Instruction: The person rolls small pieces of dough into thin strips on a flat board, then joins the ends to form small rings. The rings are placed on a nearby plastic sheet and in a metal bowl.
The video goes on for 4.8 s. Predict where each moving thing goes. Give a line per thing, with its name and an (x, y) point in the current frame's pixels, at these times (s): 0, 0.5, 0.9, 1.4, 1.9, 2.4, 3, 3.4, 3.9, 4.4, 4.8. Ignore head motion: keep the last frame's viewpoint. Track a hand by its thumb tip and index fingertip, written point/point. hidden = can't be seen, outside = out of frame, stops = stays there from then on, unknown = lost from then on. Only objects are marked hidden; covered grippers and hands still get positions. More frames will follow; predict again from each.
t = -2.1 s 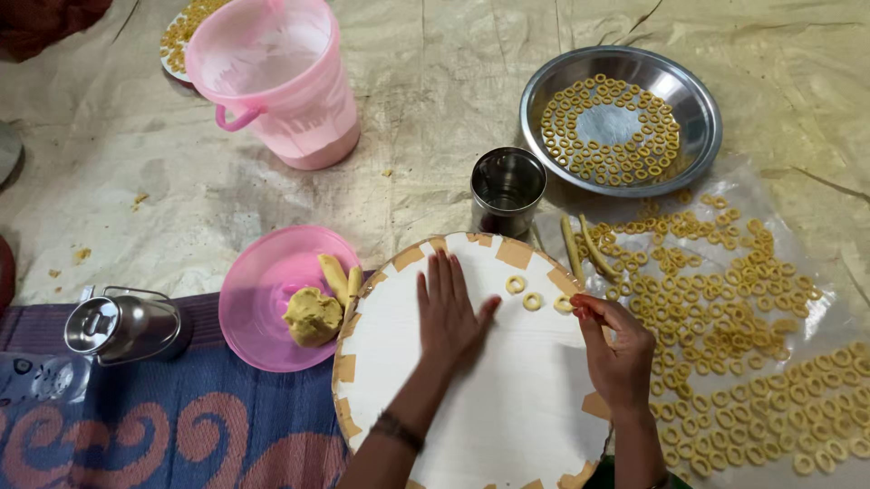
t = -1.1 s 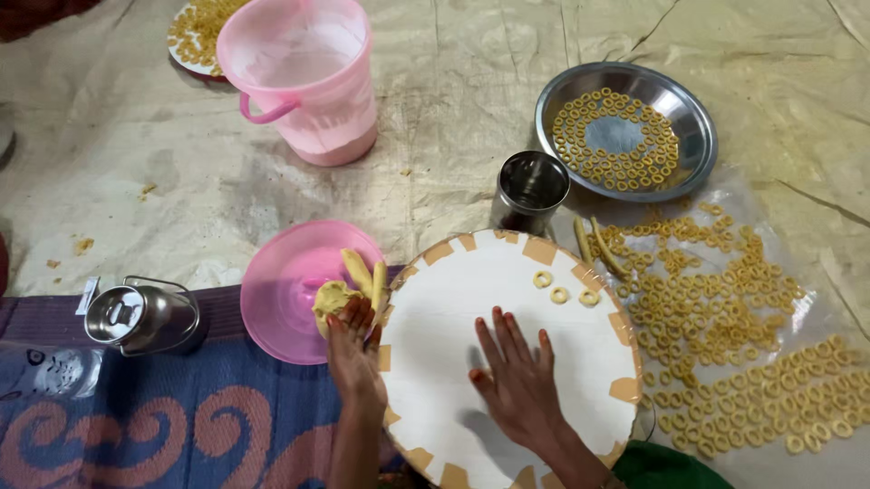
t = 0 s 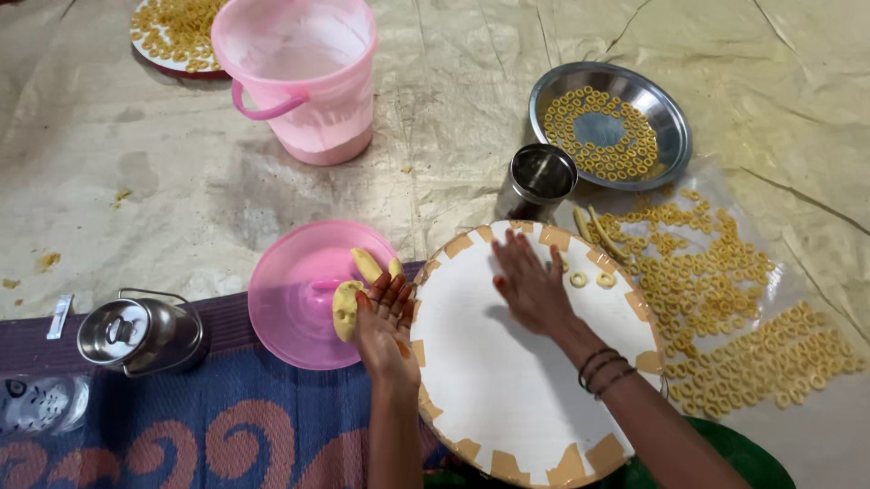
thin dough strip shaped into a ring: hidden (516, 313) (493, 285) (482, 286) hidden hidden hidden hidden hidden (499, 279) (485, 278)
right hand: (496, 282)/(497, 245) (526, 320)/(523, 311) (497, 309)/(496, 281) (483, 288)/(491, 250) (469, 220)/(482, 186) (449, 253)/(458, 214) (425, 336)/(430, 289) (441, 251)/(462, 212) (450, 274)/(460, 233) (487, 214)/(482, 193) (465, 248)/(465, 213)

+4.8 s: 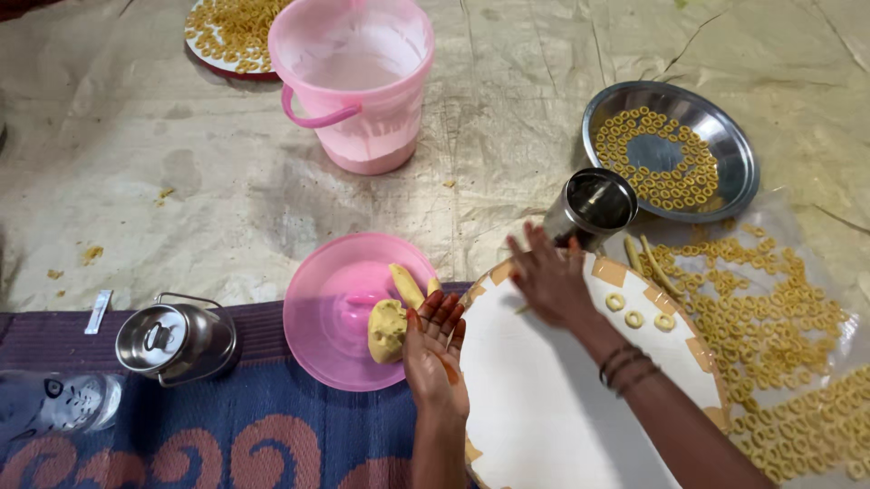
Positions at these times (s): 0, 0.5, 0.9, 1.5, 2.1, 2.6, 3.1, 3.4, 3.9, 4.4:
thin dough strip shaped into a ring: (530, 307) (539, 305) (547, 304) (558, 302) (551, 296) (564, 300) (563, 313) (568, 336) (581, 365) (569, 351)
left hand: (407, 314)/(437, 295) (409, 314)/(440, 296) (407, 314)/(438, 295) (408, 315)/(437, 295) (409, 312)/(439, 294) (407, 313)/(437, 294) (415, 314)/(442, 297) (506, 317)/(514, 306) (575, 367)/(573, 373) (558, 355)/(571, 353)
right hand: (511, 275)/(512, 237) (519, 295)/(517, 256) (532, 247)/(527, 220) (573, 318)/(574, 286) (550, 317)/(561, 282) (570, 322)/(571, 290) (571, 325)/(573, 312) (580, 346)/(573, 337) (599, 367)/(584, 360) (590, 362)/(578, 351)

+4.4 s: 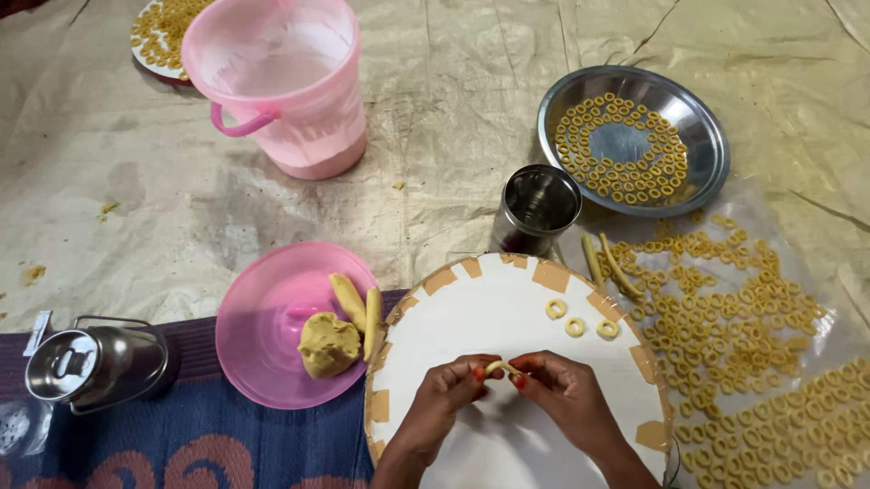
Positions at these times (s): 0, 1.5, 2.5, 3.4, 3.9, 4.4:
thin dough strip shaped into a ring: (500, 367) (499, 377) (465, 357) (464, 344) (489, 379) (558, 320)
left hand: (481, 374)/(498, 371) (482, 394)/(496, 377) (466, 360)/(471, 365) (465, 364)/(470, 351) (490, 394)/(490, 382) (475, 369)/(475, 358)
right hand: (519, 380)/(511, 367) (505, 396)/(498, 395) (504, 383)/(495, 387) (491, 397)/(492, 385) (509, 405)/(485, 366) (562, 347)/(561, 307)

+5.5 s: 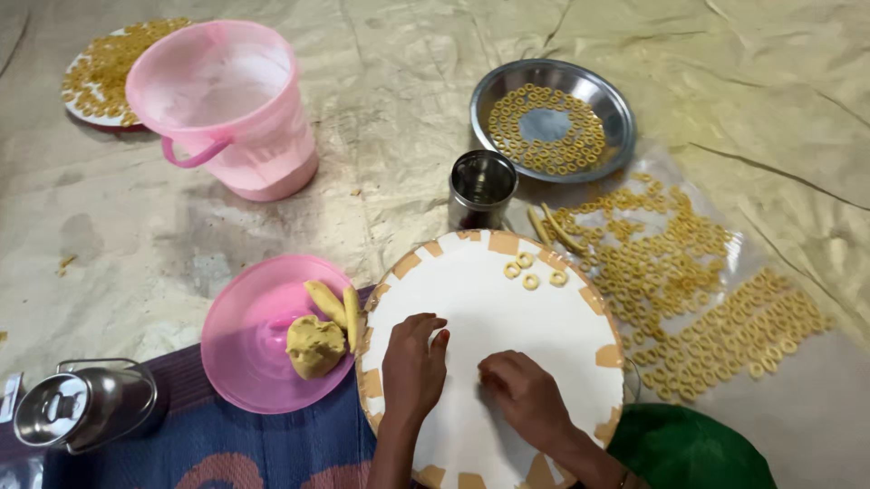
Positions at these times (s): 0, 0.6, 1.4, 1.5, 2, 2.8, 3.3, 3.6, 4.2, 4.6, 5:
small dough ring: (559, 278) (552, 274) (702, 325) (732, 352) (722, 375) hidden hidden hidden hidden (726, 378) (726, 378)
small dough ring: (531, 281) (531, 281) (531, 281) (531, 281) (531, 281) (531, 281) (531, 281) (522, 287) (723, 378) (712, 389) (712, 387)
left hand: (442, 334)/(443, 325) (498, 352)/(467, 316) (526, 362)/(471, 311) (528, 362)/(472, 311) (524, 364)/(470, 316) (524, 362)/(468, 313) (527, 363)/(468, 316) (527, 364)/(468, 317) (523, 366)/(470, 318) stops
right hand: (486, 382)/(483, 367) (562, 271)/(558, 260) (710, 330)/(707, 321) (737, 355)/(736, 347) (729, 375)/(734, 376) (711, 338)/(707, 330) (528, 279)/(530, 272) (518, 288)/(521, 283) (725, 377)/(723, 371) (713, 389)/(716, 386) (722, 390)/(724, 386)

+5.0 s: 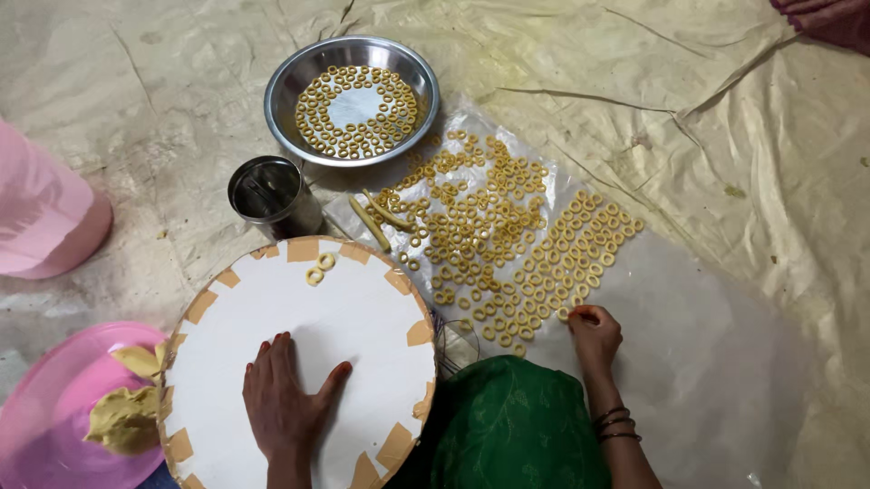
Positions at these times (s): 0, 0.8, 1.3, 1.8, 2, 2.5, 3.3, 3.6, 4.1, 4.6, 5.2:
thin dough strip shaped into a ring: (326, 261) (326, 261) (326, 261) (326, 265) (366, 251) (564, 324) (560, 324) (559, 323) hidden hidden hidden
small dough ring: (315, 276) (315, 276) (315, 276) (315, 276) (315, 276) (315, 276) (315, 276) (315, 276) (315, 276) (317, 273) (467, 257)
right hand: (573, 314)/(576, 310) (579, 317)/(588, 310) (390, 275)/(389, 265) (332, 262)/(327, 259) (368, 254)/(369, 244) (568, 327)/(573, 319) (570, 328)/(572, 319) (571, 328)/(572, 319) (559, 305)/(563, 293) (332, 265)/(316, 258) (467, 262)/(469, 252)

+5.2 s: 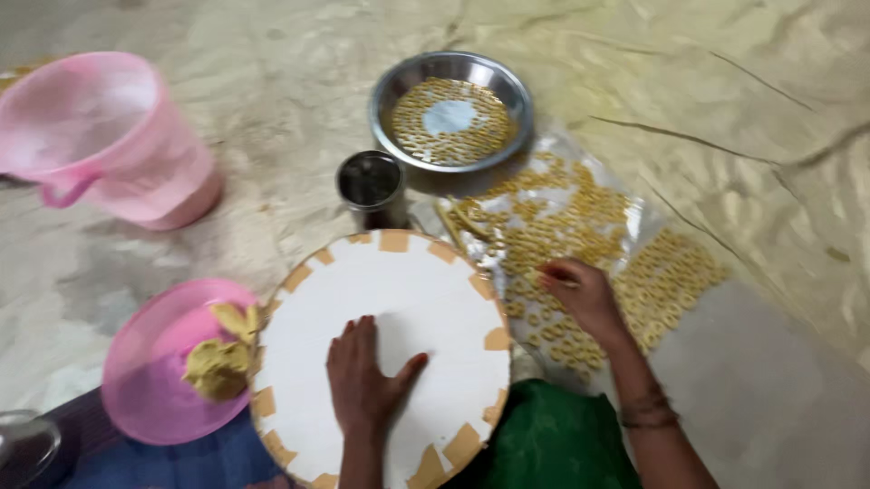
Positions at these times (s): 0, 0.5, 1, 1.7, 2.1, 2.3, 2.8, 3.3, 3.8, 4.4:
small dough ring: (544, 276) (616, 379) (611, 368) hidden hidden hidden hidden hidden hidden hidden
thick curved dough rope: (469, 224) (469, 224) (469, 224) (469, 224) (466, 221) (479, 221) (460, 226) (373, 329) (364, 364) (353, 328)
left hand: (424, 359)/(365, 320) (422, 360)/(367, 321) (420, 360)/(365, 321) (423, 358)/(364, 321) (426, 357)/(370, 321) (426, 356)/(370, 321) (430, 359)/(371, 320) (373, 373)/(358, 349) (314, 369)/(302, 351) (294, 365)/(283, 349)
right hand: (543, 281)/(545, 271) (624, 380)/(629, 375) (624, 366)/(630, 354) (492, 242)/(495, 245) (481, 236)/(485, 231) (483, 215)/(483, 213) (477, 217)/(470, 218) (402, 308)/(391, 314) (408, 331)/(406, 315) (333, 296)/(343, 254)

